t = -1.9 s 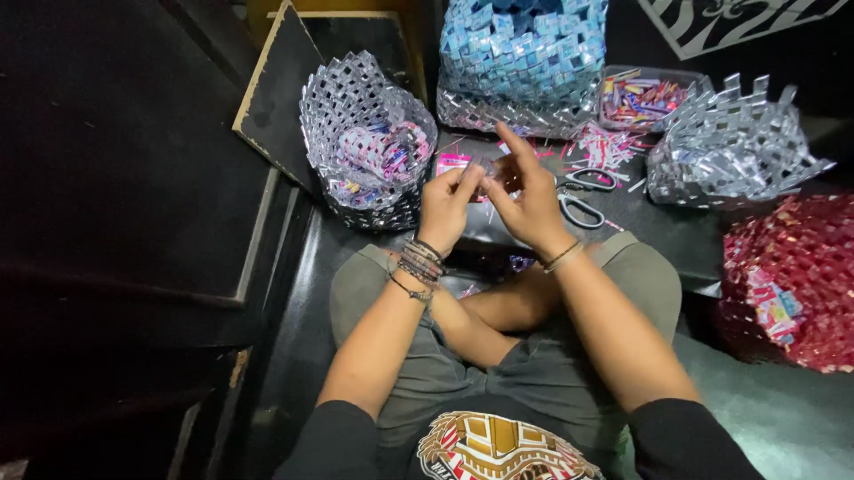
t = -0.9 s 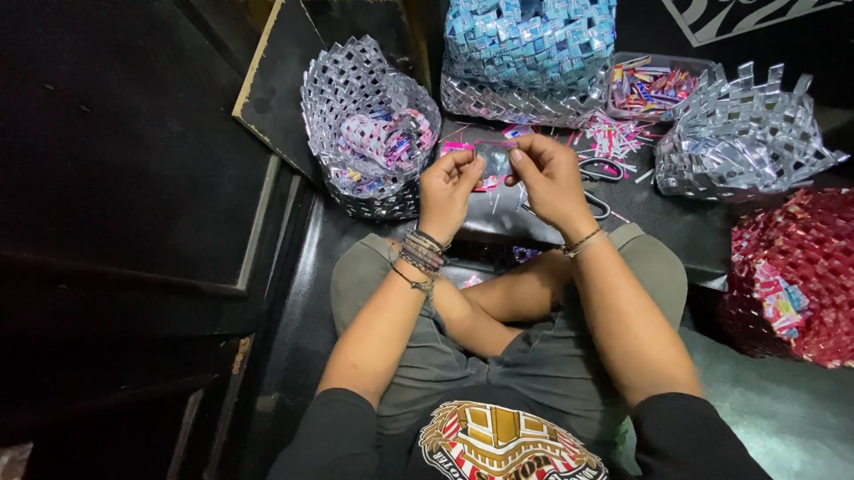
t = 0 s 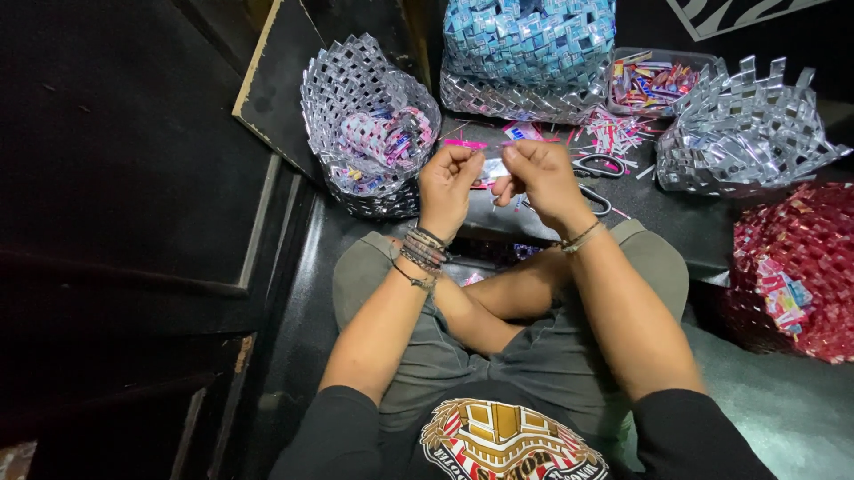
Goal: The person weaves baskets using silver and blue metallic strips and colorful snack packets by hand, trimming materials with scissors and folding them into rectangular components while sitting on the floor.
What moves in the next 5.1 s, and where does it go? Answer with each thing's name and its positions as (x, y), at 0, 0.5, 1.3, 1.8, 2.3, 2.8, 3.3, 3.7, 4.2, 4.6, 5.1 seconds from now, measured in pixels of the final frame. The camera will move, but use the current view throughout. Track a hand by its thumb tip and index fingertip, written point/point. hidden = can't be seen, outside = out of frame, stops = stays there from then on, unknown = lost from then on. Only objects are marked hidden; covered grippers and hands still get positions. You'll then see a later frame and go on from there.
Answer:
right hand: (509, 149)/(500, 162) (489, 167)/(482, 154) (498, 163)/(492, 154) (512, 167)/(504, 155) (509, 170)/(499, 161) (495, 158)/(494, 159) (493, 159)/(495, 158) (496, 151)/(502, 157) (521, 136)/(509, 149) (493, 154)/(499, 160) (505, 141)/(508, 153)

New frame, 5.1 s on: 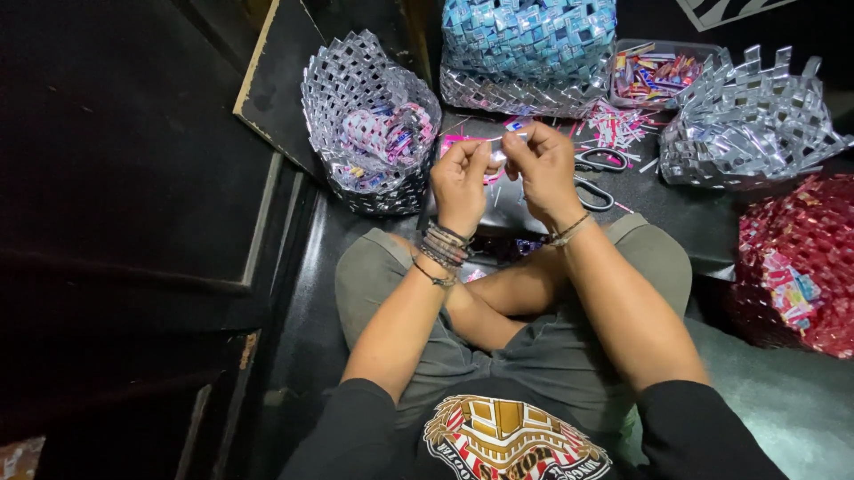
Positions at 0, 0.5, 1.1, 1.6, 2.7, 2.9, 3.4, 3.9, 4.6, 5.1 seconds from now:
silver and pink foil packet piece: (498, 151) (506, 141) (514, 139) (487, 138) (480, 159) (469, 159) (465, 160) (465, 161) (459, 163) (473, 167)
left hand: (485, 148)/(489, 149) (500, 137)/(505, 139) (487, 139)/(495, 140) (466, 133)/(470, 134) (470, 170)/(471, 156) (466, 164)/(469, 158) (457, 165)/(463, 162) (453, 167)/(461, 165) (450, 167)/(457, 166) (455, 169)/(465, 163)
right hand: (505, 134)/(508, 147) (514, 123)/(516, 143) (540, 115)/(521, 141) (500, 142)/(500, 107) (499, 154)/(499, 143) (484, 162)/(486, 153) (486, 158)/(476, 150) (483, 162)/(479, 156) (481, 166)/(463, 155) (486, 162)/(485, 169)

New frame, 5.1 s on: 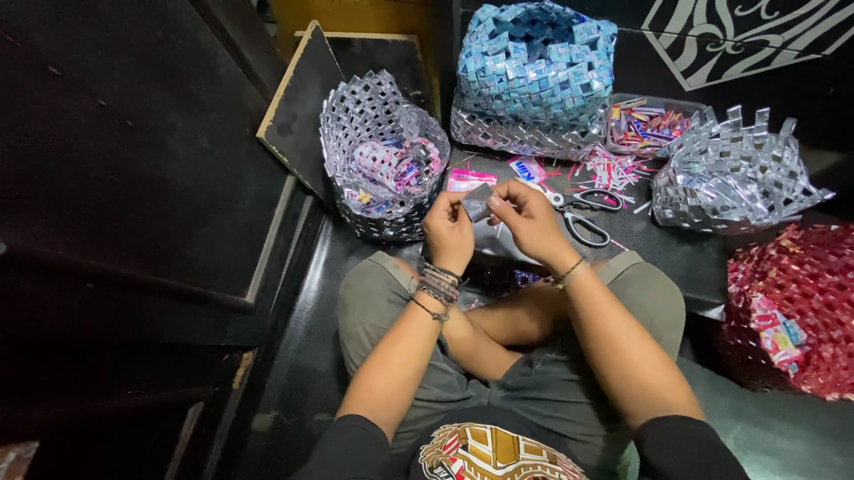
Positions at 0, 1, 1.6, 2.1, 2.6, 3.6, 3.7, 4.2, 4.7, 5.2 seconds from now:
silver and pink foil packet piece: (478, 203) (499, 213) (494, 222) (481, 212) (497, 214) (534, 225) (539, 227) (547, 242) (551, 267) (544, 252)
left hand: (461, 204)/(470, 198) (480, 194)/(498, 184) (491, 207)/(489, 198) (474, 198)/(472, 200) (481, 198)/(482, 191) (519, 204)/(528, 197) (526, 207)/(537, 200) (541, 226)/(553, 218) (548, 274)/(548, 255) (534, 274)/(521, 239)
right hand: (491, 199)/(489, 205) (519, 228)/(531, 232) (512, 224)/(525, 234) (485, 229)/(496, 193) (493, 247)/(513, 213) (550, 214)/(549, 203) (556, 218)/(554, 207) (564, 234)/(558, 224) (554, 276)/(561, 253) (587, 285)/(585, 265)

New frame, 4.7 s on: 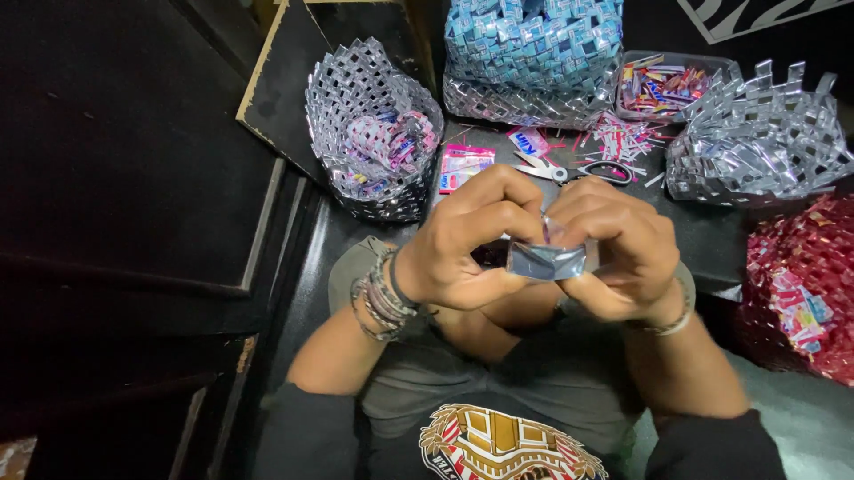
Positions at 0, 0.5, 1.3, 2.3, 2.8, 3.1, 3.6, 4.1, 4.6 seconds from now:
silver and pink foil packet piece: (546, 259) (538, 243) (526, 198) (510, 182) (500, 151) (505, 148) (501, 157) (503, 169) (497, 177)
left hand: (541, 269)/(541, 247) (525, 270)/(510, 231) (508, 206)/(492, 205) (489, 189)/(481, 188) (494, 163)/(494, 151) (507, 157)/(510, 147) (481, 157)/(491, 156) (497, 170)/(496, 161) (481, 173)/(488, 171)
right hand: (550, 268)/(559, 241) (587, 277)/(585, 254) (551, 197)/(555, 196) (535, 186)/(538, 179) (514, 158)/(524, 130) (514, 148)/(515, 139) (522, 150)/(521, 159) (522, 160)/(525, 155) (504, 175)/(515, 174)

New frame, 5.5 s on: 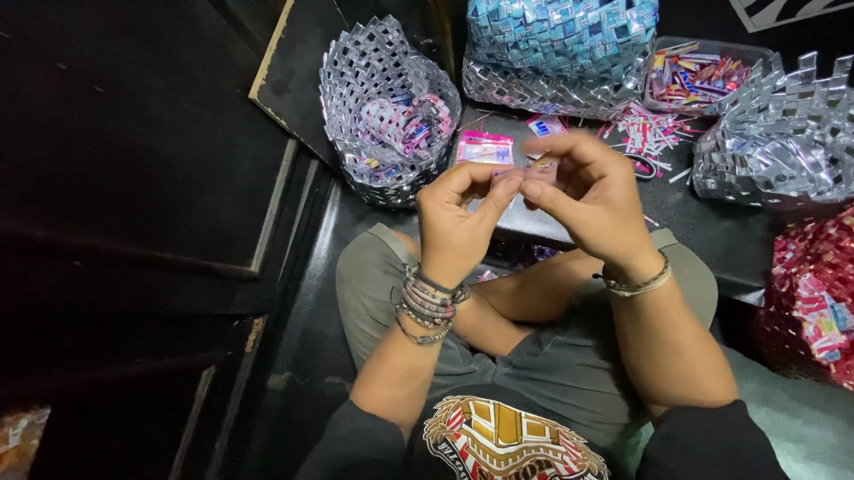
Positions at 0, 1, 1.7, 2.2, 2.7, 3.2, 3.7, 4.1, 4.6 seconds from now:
left hand: (523, 181)/(516, 171) (494, 183)/(501, 178) (514, 182)/(518, 189) (511, 171)/(514, 183) (510, 173)/(510, 176) (533, 168)/(529, 160) (498, 151)/(516, 166) (508, 146)/(523, 162) (531, 167)/(524, 140)
right hand: (528, 187)/(532, 148) (552, 183)/(543, 173) (551, 184)/(537, 193) (578, 168)/(556, 164) (540, 169)/(543, 177) (541, 158)/(545, 166) (543, 162)/(540, 165) (576, 135)/(542, 169) (549, 149)/(549, 200)

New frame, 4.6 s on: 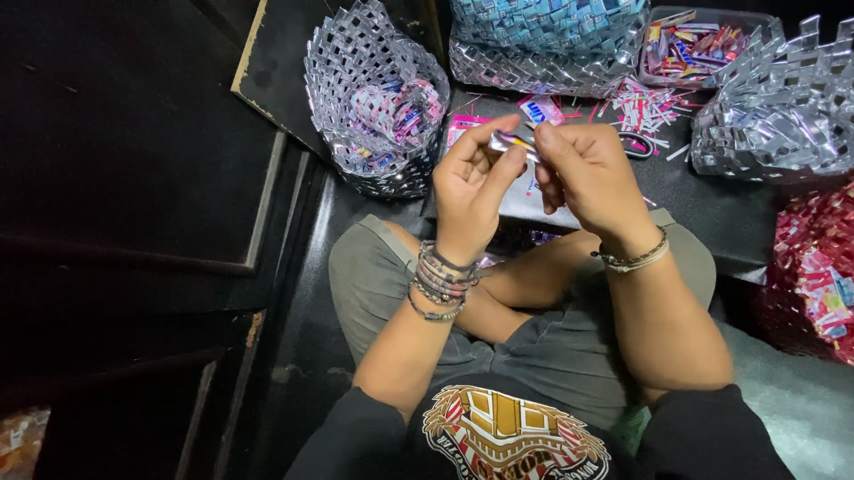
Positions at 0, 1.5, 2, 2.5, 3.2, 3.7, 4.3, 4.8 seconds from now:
silver and pink foil packet piece: (515, 144) (502, 146) (515, 162) (514, 160) (510, 166) (508, 170) (524, 171) (522, 156)
left hand: (523, 150)/(516, 121) (488, 155)/(487, 146) (503, 166)/(503, 152) (501, 166)/(499, 150) (494, 170)/(495, 158) (485, 175)/(487, 164) (516, 169)/(516, 178) (511, 155)/(513, 167)
right hand: (543, 130)/(544, 183) (512, 156)/(515, 140) (528, 162)/(529, 161) (525, 163)/(524, 156) (528, 172)/(529, 158) (535, 166)/(533, 158) (545, 171)/(537, 173) (542, 146)/(532, 149)

